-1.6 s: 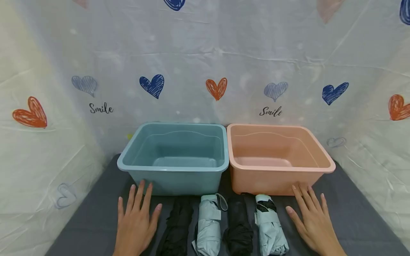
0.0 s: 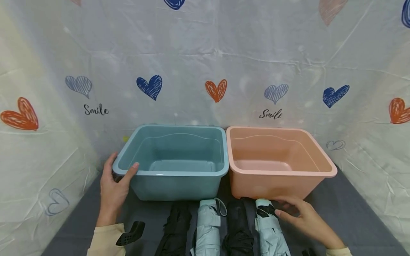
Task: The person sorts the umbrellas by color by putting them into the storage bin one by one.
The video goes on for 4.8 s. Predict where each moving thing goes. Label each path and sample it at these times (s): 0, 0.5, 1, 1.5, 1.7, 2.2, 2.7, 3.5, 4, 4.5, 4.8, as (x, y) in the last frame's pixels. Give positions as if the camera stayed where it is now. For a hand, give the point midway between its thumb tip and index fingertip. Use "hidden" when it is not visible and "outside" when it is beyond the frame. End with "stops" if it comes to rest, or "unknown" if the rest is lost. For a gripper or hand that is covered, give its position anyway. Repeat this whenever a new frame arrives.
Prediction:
light blue umbrella with black band: (271, 230) (271, 230) (270, 229) (268, 229) (268, 229) (269, 228) (277, 226) (216, 172) (173, 145) (156, 149) (152, 151)
right hand: (260, 202) (255, 210) (249, 215) (245, 215) (245, 215) (247, 216) (255, 211) (196, 158) (157, 134) (141, 137) (138, 140)

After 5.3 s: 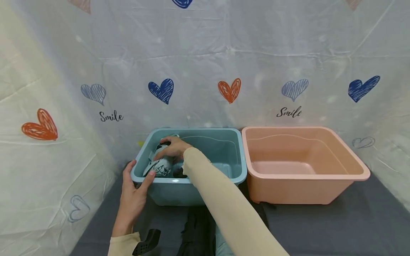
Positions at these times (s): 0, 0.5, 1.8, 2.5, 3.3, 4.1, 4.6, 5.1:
light blue umbrella with black band: (161, 161) (160, 162) (166, 169) stops
black folded umbrella: (260, 213) (260, 213) (260, 213) (260, 213) (260, 213) (260, 213) (258, 237) (262, 236)
right hand: (146, 149) (145, 153) (145, 157) (144, 143) (221, 184) (242, 224) (235, 224) (242, 224)

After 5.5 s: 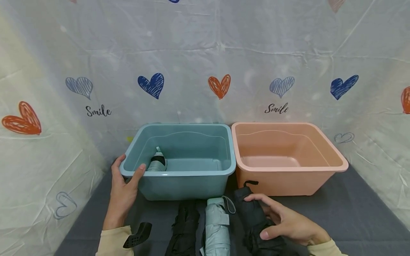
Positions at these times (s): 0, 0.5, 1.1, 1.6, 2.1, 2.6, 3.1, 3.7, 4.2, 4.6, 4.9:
black folded umbrella: (257, 223) (271, 212) (260, 136) (252, 144) (250, 148) (249, 150) (248, 152) (248, 152) (246, 156) stops
right hand: (238, 209) (252, 192) (243, 131) (234, 138) (231, 144) (229, 147) (228, 148) (229, 149) (230, 151) (230, 148) (231, 140)

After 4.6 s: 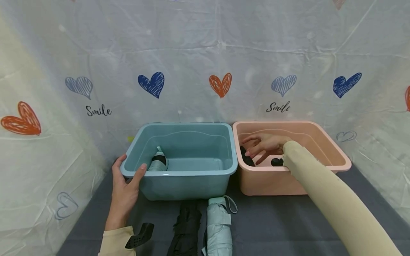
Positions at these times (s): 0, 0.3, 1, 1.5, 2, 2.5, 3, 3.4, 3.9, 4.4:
right hand: (231, 147) (232, 139) (233, 149) (224, 195) (200, 217) (195, 219) (197, 221) (199, 218) (200, 213) (200, 211)

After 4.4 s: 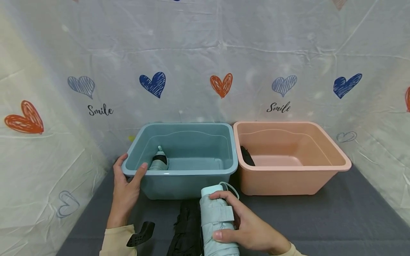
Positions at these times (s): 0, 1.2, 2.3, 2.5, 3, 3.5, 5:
light blue folded umbrella: (218, 223) (193, 166) (168, 146) (166, 147) (167, 153) (169, 157) (175, 163)
right hand: (200, 210) (174, 155) (149, 138) (148, 142) (148, 149) (150, 152) (160, 139)

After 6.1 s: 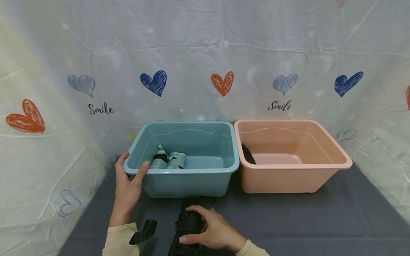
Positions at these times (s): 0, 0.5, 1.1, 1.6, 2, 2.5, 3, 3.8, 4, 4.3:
black folded umbrella: (188, 228) (186, 228) (188, 228) (186, 229) (190, 225) (196, 225) (217, 216) (261, 164) (268, 144) (269, 135)
right hand: (174, 218) (168, 216) (171, 222) (173, 222) (172, 217) (178, 219) (198, 206) (239, 153) (246, 136) (247, 128)

